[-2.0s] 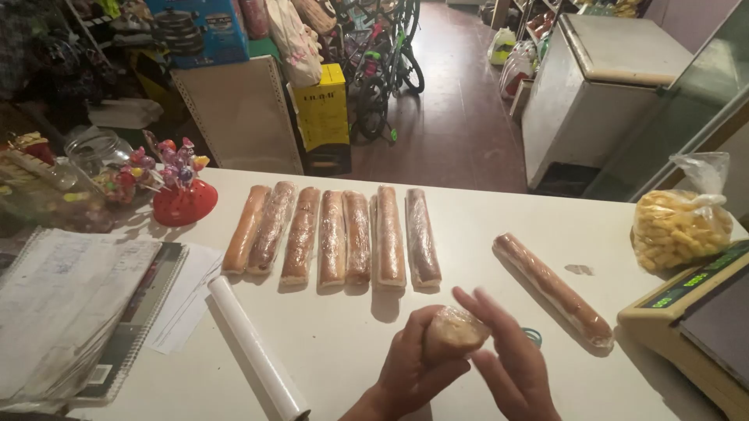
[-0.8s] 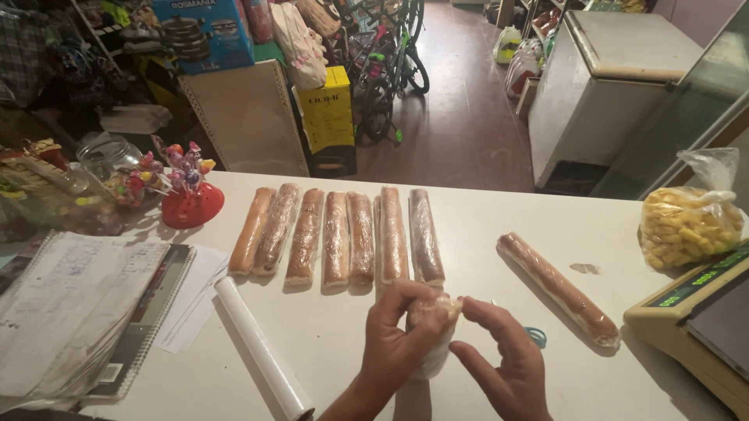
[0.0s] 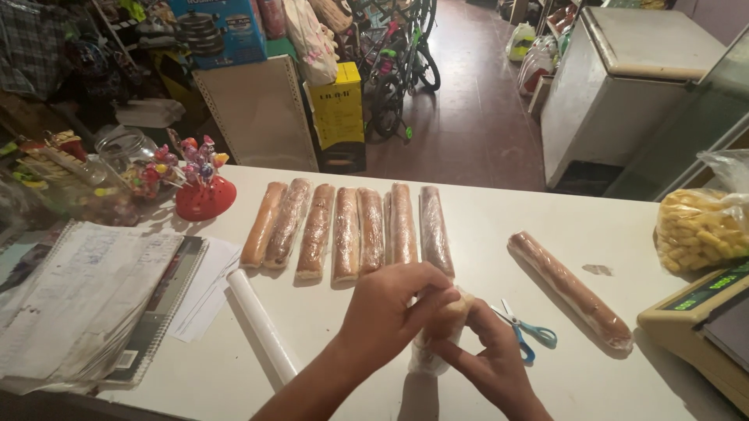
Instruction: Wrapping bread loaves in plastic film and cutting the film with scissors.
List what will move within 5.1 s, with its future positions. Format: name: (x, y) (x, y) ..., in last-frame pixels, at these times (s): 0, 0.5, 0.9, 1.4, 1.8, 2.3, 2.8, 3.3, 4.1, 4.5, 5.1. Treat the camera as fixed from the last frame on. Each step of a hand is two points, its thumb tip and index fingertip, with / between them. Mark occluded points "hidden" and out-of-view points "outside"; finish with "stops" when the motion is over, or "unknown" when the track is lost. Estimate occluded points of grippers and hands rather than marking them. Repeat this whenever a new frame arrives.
film-wrapped bread loaf with cut end: (439, 332) (440, 334) (436, 339) (434, 327) (435, 342) (438, 346) (439, 347) (441, 352) (440, 360) (437, 354) (447, 352)
left hand: (452, 290)/(445, 294) (462, 298)/(453, 300) (472, 328)/(441, 310) (462, 334)/(442, 283) (452, 319)/(445, 297) (453, 324)/(447, 308) (443, 312)/(441, 317) (434, 304)/(429, 296) (462, 350)/(443, 323) (448, 331)/(432, 301) (432, 317)/(442, 314)
right hand: (434, 343)/(441, 314) (452, 324)/(465, 275) (451, 324)/(453, 301) (446, 321)/(459, 318) (446, 321)/(460, 319) (455, 317)/(466, 318) (454, 305)/(466, 315) (452, 301)/(457, 310) (439, 318)/(441, 317) (459, 333)/(452, 308) (471, 322)/(459, 324)

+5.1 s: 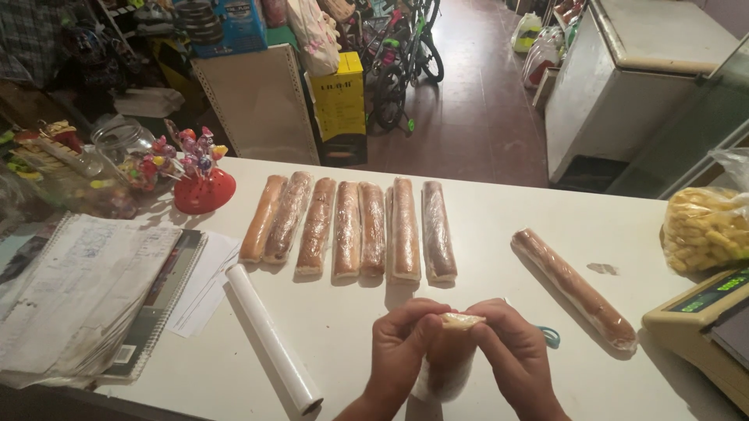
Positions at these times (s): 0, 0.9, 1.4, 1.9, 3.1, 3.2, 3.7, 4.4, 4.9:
film-wrapped bread loaf with cut end: (451, 353) (449, 346) (448, 346) (441, 336) (410, 340) (412, 339) (427, 330) (441, 338) (429, 342)
left hand: (437, 317)/(447, 315) (440, 334)/(445, 305) (448, 323)/(448, 309) (442, 325)/(439, 294) (389, 304)/(421, 275) (392, 305)/(427, 279) (414, 300)/(415, 262) (423, 318)/(429, 273) (424, 295)/(424, 277)
right hand: (476, 323)/(463, 324) (479, 316)/(458, 313) (462, 324)/(460, 319) (455, 328)/(451, 297) (425, 357)/(444, 312) (410, 373)/(420, 323) (428, 366)/(440, 316) (447, 363)/(442, 327) (424, 385)/(418, 365)

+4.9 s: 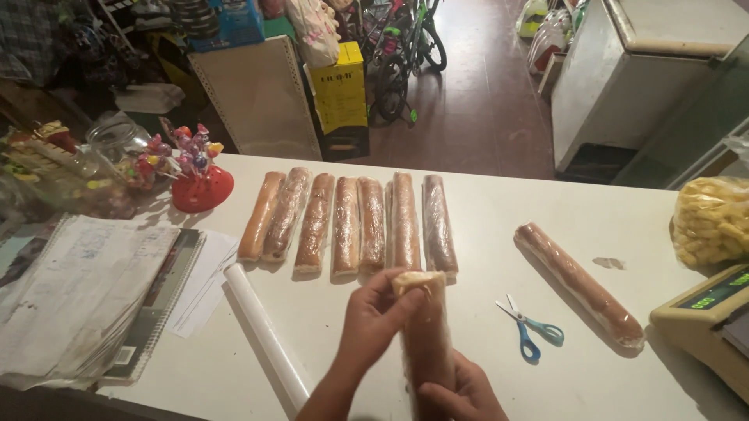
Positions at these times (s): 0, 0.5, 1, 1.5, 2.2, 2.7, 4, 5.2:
film-wrapped bread loaf with cut end: (427, 345) (449, 300) (428, 220) (428, 224) stops
long film-wrapped bread loaf: (579, 285) (579, 285) (579, 285) (579, 285) (562, 266) (475, 358) (450, 350) (414, 344)
left hand: (421, 296)/(421, 277) (411, 298)/(397, 279) (360, 311)/(363, 297) (354, 318)/(358, 305) (330, 338)/(329, 314) outside/(456, 349) (372, 351)/(379, 342) (343, 309)/(340, 290)
right hand: (422, 388)/(417, 366) (454, 288)/(445, 298) (426, 201)/(435, 205) (434, 204)/(433, 208) (551, 279)/(564, 268) (468, 382)/(476, 328) (533, 377)/(527, 340) (492, 366)/(481, 375)

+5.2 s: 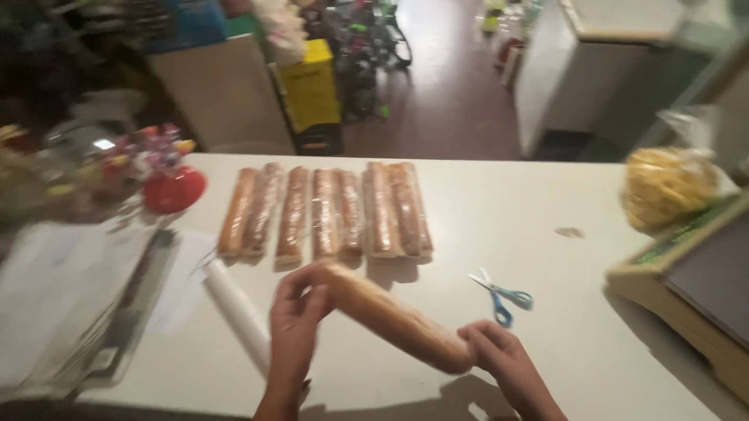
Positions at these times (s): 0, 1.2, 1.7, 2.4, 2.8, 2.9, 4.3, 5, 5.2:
long film-wrapped bread loaf: (393, 317) (428, 332) (424, 332) (431, 331) (446, 338) stops
roll of plastic film: (250, 324) (250, 324) (250, 324) (261, 326) (269, 321) (277, 316) (360, 336) (377, 321) (391, 315)
left hand: (323, 289)/(318, 272) (399, 277)/(391, 228) (395, 276)/(400, 274) (258, 333)/(239, 342) (262, 333)/(263, 329) (283, 338)/(278, 321) (367, 333)/(373, 324) (381, 306)/(382, 303) (398, 299)/(398, 307)
right hand: (468, 332)/(459, 343) (427, 358)/(426, 335) (444, 355)/(432, 324) (422, 332)/(420, 306) (352, 371)/(344, 344) (353, 366)/(346, 335) (429, 312)/(428, 322) (447, 276)/(450, 284) (449, 273)/(453, 280)

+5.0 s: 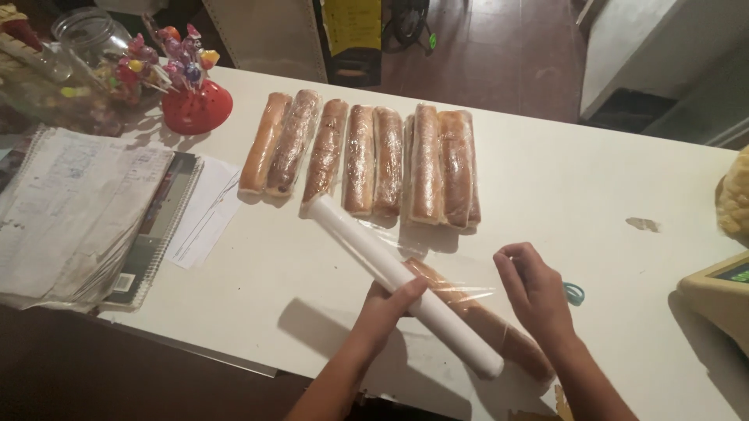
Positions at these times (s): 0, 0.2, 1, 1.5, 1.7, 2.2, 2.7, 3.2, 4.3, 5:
roll of plastic film: (406, 287) (423, 281) (419, 270) (426, 276) (430, 285) (413, 280) (405, 294) (412, 312) stops
left hand: (421, 281)/(419, 274) (439, 276)/(436, 281) (430, 285)/(430, 275) (443, 300)/(435, 286) (445, 307)/(434, 286) (423, 304)/(425, 270) (429, 316)/(421, 294) (424, 308)/(414, 307) stops
right hand: (500, 260)/(501, 267) (499, 253)/(501, 260) (529, 236)/(483, 242) (459, 239)/(457, 258) (461, 241)/(457, 259) (456, 249)/(455, 264) (469, 236)/(473, 238) (440, 254)/(457, 259) (448, 282)/(461, 289) (463, 291)/(475, 294)

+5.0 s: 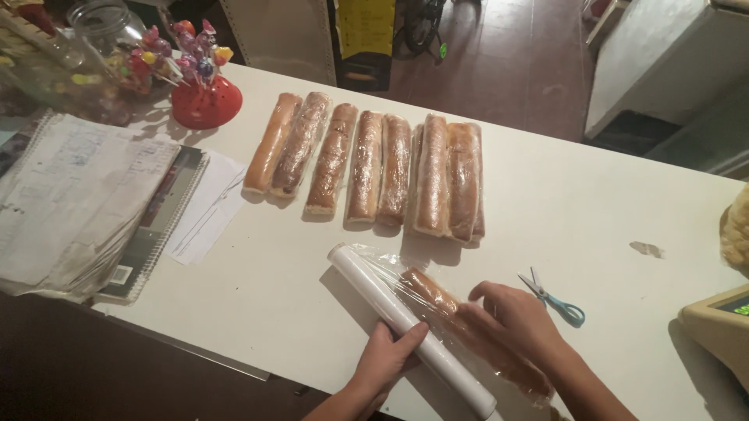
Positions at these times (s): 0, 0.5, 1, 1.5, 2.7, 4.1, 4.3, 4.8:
long film-wrapped bread loaf: (475, 333) (475, 333) (469, 350) (491, 363) (494, 344) (461, 359) stops
roll of plastic film: (411, 332) (410, 331) (410, 335) (403, 305) (438, 286) (402, 337) (391, 331) (388, 334)
left hand: (422, 321)/(415, 316) (423, 323)/(412, 313) (426, 327)/(413, 315) (438, 325)/(429, 315) (464, 301)/(453, 282) (421, 348)/(395, 318) (410, 338)/(357, 301) (406, 337)/(373, 286)
right hand: (463, 307)/(474, 311) (502, 273)/(502, 270) (432, 326)/(446, 314) (480, 329)/(464, 323) (493, 286)/(458, 291) (441, 300)/(430, 304) (434, 296)/(435, 281) (542, 269)/(535, 284)

